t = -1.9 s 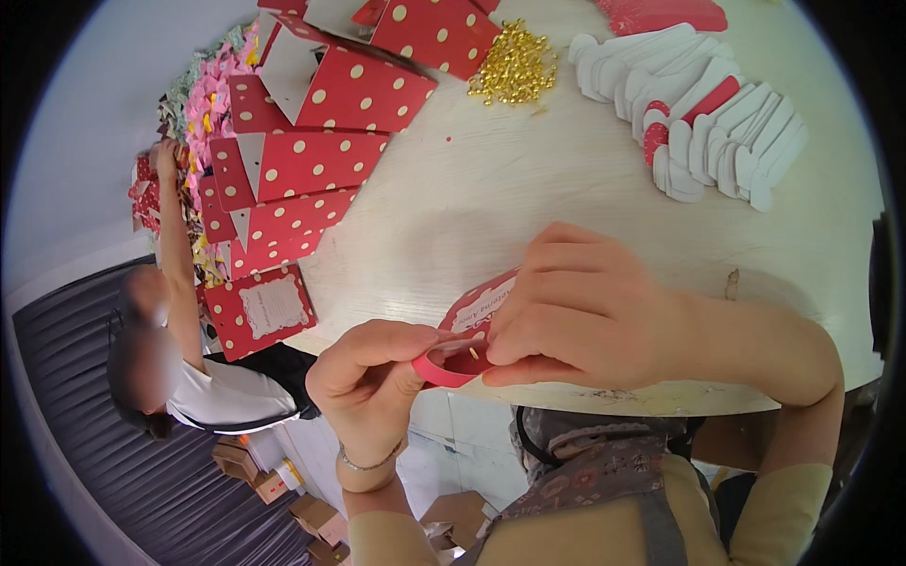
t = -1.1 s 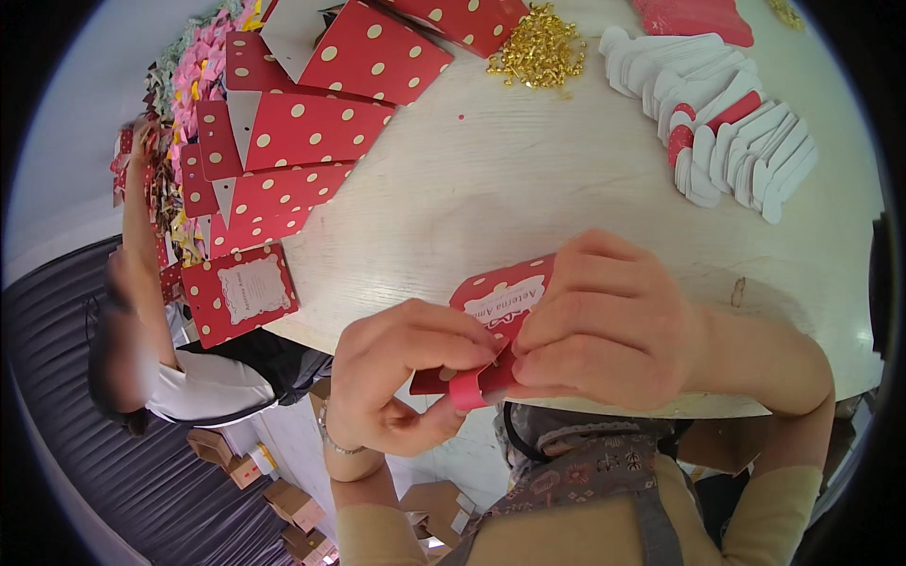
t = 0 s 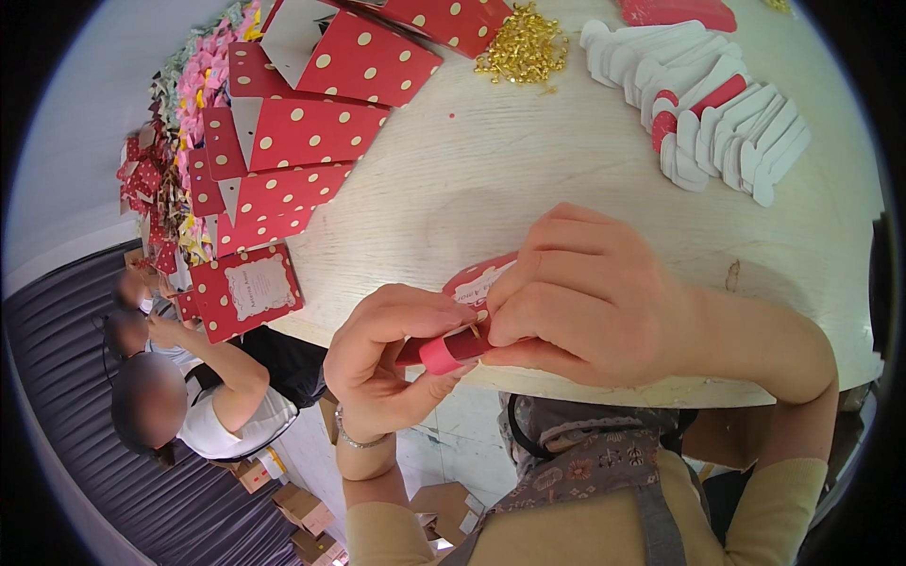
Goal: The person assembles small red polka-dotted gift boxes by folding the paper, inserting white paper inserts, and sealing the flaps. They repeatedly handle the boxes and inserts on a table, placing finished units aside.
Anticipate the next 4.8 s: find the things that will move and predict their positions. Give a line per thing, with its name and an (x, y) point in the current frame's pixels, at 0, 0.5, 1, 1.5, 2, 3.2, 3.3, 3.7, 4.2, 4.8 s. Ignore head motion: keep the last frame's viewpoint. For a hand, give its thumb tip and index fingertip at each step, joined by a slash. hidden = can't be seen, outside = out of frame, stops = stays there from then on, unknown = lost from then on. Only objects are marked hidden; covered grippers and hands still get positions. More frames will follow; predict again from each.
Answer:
red polka-dot gift box: (474, 297) (476, 293) (480, 290) (492, 294) (529, 286) (560, 273) (561, 274) (534, 270) (526, 303) (758, 493)
red paper handle strip: (442, 354) (441, 348) (445, 344) (476, 377) (502, 384) (535, 374) (534, 376) (527, 356) (510, 317) hidden
small gold fastener: (477, 331) (475, 325) (477, 327) (486, 331) (499, 339) (520, 342) (520, 343) hidden hidden hidden
left hand: (471, 363)/(450, 317) (477, 361)/(448, 310) (479, 351)/(460, 304) (480, 356)/(465, 359) (504, 357)/(486, 342) (513, 345)/(491, 349) (513, 345)/(491, 349) (506, 334)/(476, 327) (493, 316)/(462, 313) (251, 231)/(214, 237)
right hand: (500, 357)/(519, 331) (500, 353)/(515, 329) (499, 354)/(516, 326) (517, 354)/(517, 338) (525, 355)/(512, 360) (559, 356)/(536, 354) (555, 356)/(537, 357) (540, 338)/(512, 335) (521, 322)/(525, 308) (757, 419)/(757, 390)

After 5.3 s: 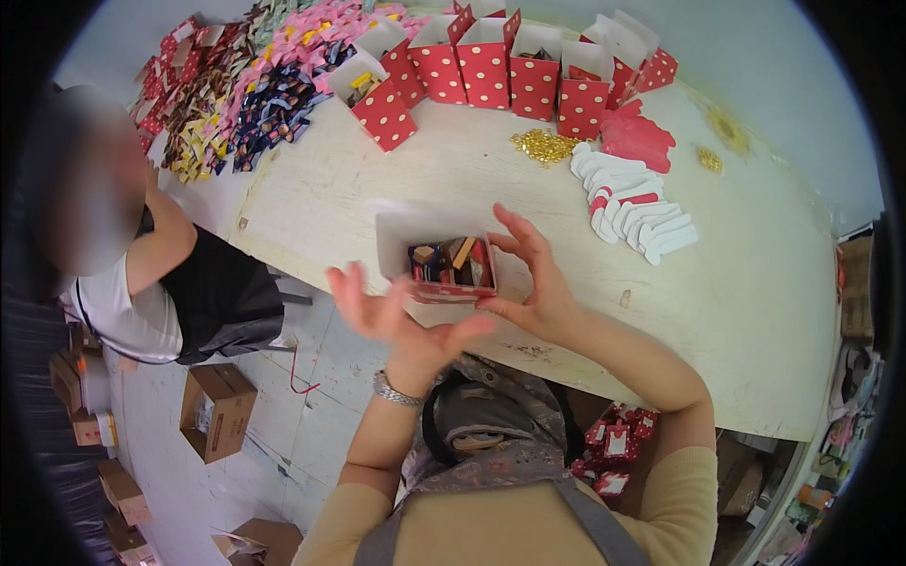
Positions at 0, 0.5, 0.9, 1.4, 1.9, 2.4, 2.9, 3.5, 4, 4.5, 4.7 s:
red polka-dot gift box: (442, 263) (487, 268) (499, 265) (505, 270) (507, 274) (509, 264) (509, 259) (510, 271) (512, 279) (505, 224) (500, 224)
left hand: (487, 292)/(412, 262) (458, 239)/(450, 237) (463, 225)/(467, 222) (501, 292)/(464, 253) (509, 296)/(473, 261) (480, 268)/(461, 242) (475, 218)/(473, 228) (483, 218)/(489, 209) (492, 218)/(493, 220) (517, 257)/(501, 222) (488, 242)/(485, 217)
right hand: (478, 314)/(509, 214) (514, 268)/(524, 235) (526, 244)/(533, 213) (538, 283)/(532, 256) (541, 300)/(534, 294) (541, 306)/(566, 254) (547, 231)/(557, 214) (546, 239)/(530, 228) (551, 252)/(537, 243) (507, 279)/(512, 246) (512, 307)/(508, 274)

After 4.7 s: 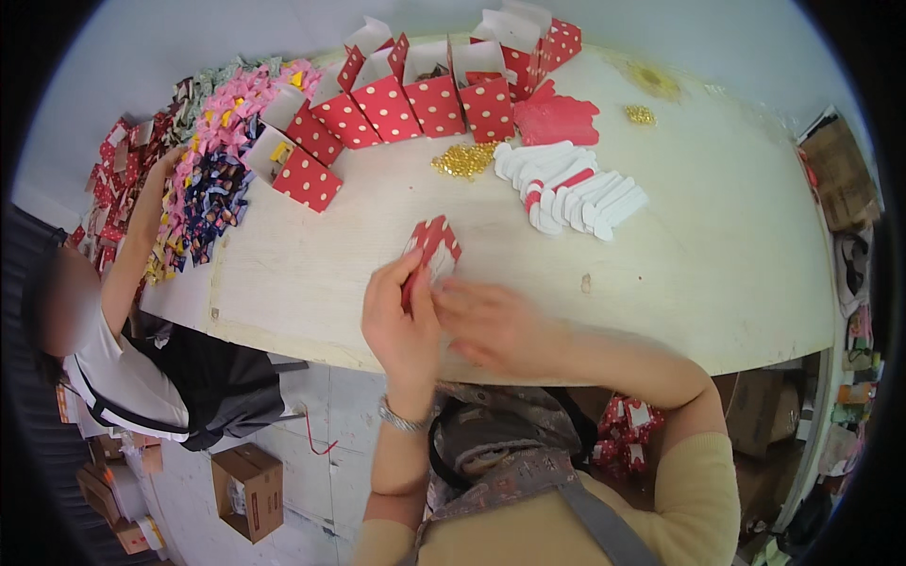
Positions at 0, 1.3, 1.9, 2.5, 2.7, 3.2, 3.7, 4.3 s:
red polka-dot gift box: (432, 258) (423, 276) (425, 271) (427, 273) (416, 279) (400, 246) (384, 243) (427, 270)
red paper handle strip: hidden (390, 263) (377, 250) (373, 252) (370, 259) (350, 213) (332, 222) (398, 258)
left hand: (424, 279)/(413, 257) (404, 271)/(403, 256) (402, 267)/(386, 256) (405, 267)/(387, 260) (395, 274)/(376, 269) (367, 224)/(345, 213) (354, 231)/(336, 217) (406, 270)/(392, 270)
right hand: (470, 331)/(454, 302) (439, 273)/(445, 277) (490, 195)/(485, 188) (544, 176)/(536, 166) (528, 92)/(511, 84) (641, 301)/(647, 291) unknown

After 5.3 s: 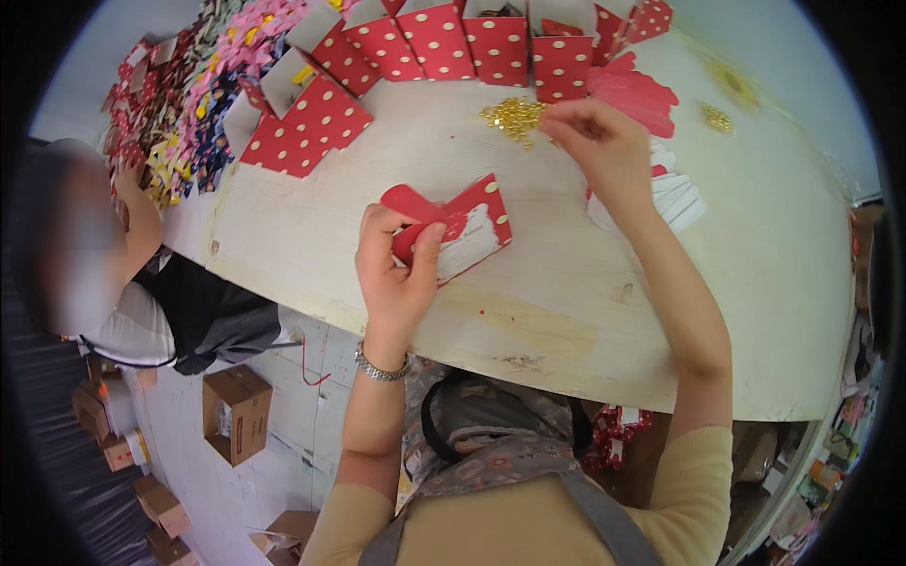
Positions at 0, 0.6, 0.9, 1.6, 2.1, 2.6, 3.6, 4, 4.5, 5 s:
red polka-dot gift box: (460, 232) (463, 225) (466, 220) (474, 211) (472, 218) (437, 233) (446, 218) (447, 218) (435, 234) (435, 241)
red paper handle strip: (418, 207) (460, 226) (456, 175) (497, 237) (450, 207) (457, 193) (418, 247) (424, 263) (432, 278) (437, 266)
small gold fastener: hidden hidden (464, 222) (467, 226) (469, 229) (461, 234) (442, 244) (444, 246) (446, 248) (452, 235)
left hand: (438, 224)/(420, 219) (455, 232)/(441, 218) (464, 234)/(443, 210) (464, 237)/(456, 220) (456, 245)/(447, 224) (445, 219)/(427, 205) (409, 240)/(409, 226) (422, 257)/(430, 241) (433, 277)/(435, 243) (443, 262)/(433, 239)
right hand: (548, 135)/(545, 125) (472, 243)/(475, 233) (482, 239)/(484, 231) (487, 243)/(483, 233) (484, 241)/(481, 233) (475, 250)/(484, 224) (456, 269)/(470, 247) (460, 272)/(474, 247) (467, 266)/(477, 254) (461, 261)/(467, 240)

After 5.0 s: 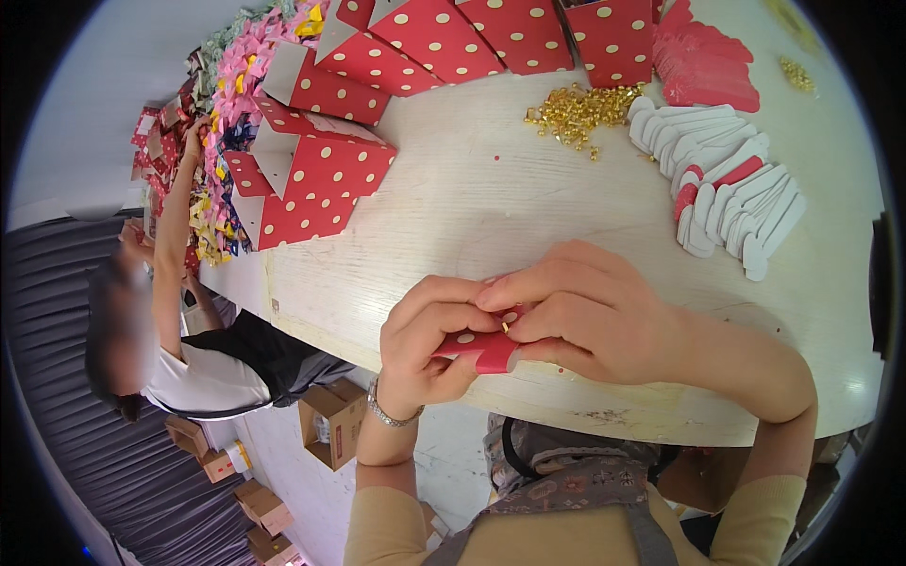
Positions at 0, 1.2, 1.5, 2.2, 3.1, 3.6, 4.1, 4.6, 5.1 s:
red polka-dot gift box: (488, 328) (661, 486) hidden hidden hidden hidden hidden hidden hidden
red polka-dot gift box: (297, 204) (297, 204) (288, 229) (562, 315) (563, 330) (559, 332) (564, 302) (559, 319) (552, 316)
red paper handle strip: (494, 359) (720, 450) hidden hidden hidden hidden hidden hidden hidden
red paper handle strip: hidden hidden hidden hidden hidden hidden hidden (783, 207) (529, 259)
left hand: (503, 342)/(488, 317) (404, 312)/(355, 292) (334, 266)/(317, 281) (507, 325)/(496, 309) (502, 306)/(506, 290) (499, 306)/(498, 290) (500, 319)/(496, 299) (510, 325)/(512, 315) (522, 324)/(513, 310)
right hand: (520, 354)/(524, 336) (693, 465)/(703, 448) (679, 458)/(690, 415) (591, 331)/(599, 293) (605, 299)/(585, 301) (597, 335)/(589, 308) (614, 336)/(622, 308) (805, 270)/(802, 256) (563, 331)/(565, 332)

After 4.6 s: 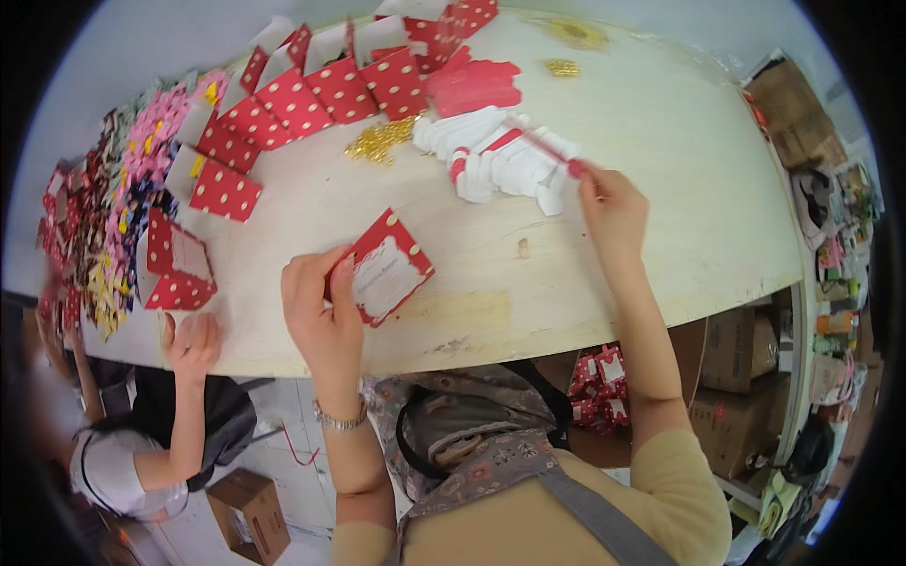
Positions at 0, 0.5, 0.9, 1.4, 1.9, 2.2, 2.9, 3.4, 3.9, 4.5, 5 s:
red polka-dot gift box: (385, 267) (367, 270) (373, 251) (367, 251) (370, 256) (362, 254) (363, 251) (363, 243) (356, 248) (355, 237) (351, 239)
red paper handle strip: (545, 147) (349, 215) (353, 260) (328, 274) (335, 269) (345, 267) (379, 267) (397, 273) (352, 241) (375, 241) (376, 233)
left hand: (343, 260)/(343, 252) (352, 260)/(344, 252) (358, 266)/(347, 261) (362, 266)/(347, 258) (367, 268)/(348, 261) (372, 270)/(352, 256) (380, 267)/(366, 246) (370, 260)/(360, 259) (371, 267)/(355, 257) (375, 263)/(361, 255) (376, 263)/(362, 253)
right hand: (582, 178)/(580, 174) (383, 260)/(388, 267) (431, 174)/(431, 176) (440, 162)/(433, 157) (418, 190)/(415, 181) (387, 274)/(379, 264) (398, 262)/(391, 254) (390, 266)/(386, 253) (388, 262)/(381, 252) (409, 280)/(381, 256) (412, 273)/(380, 252)

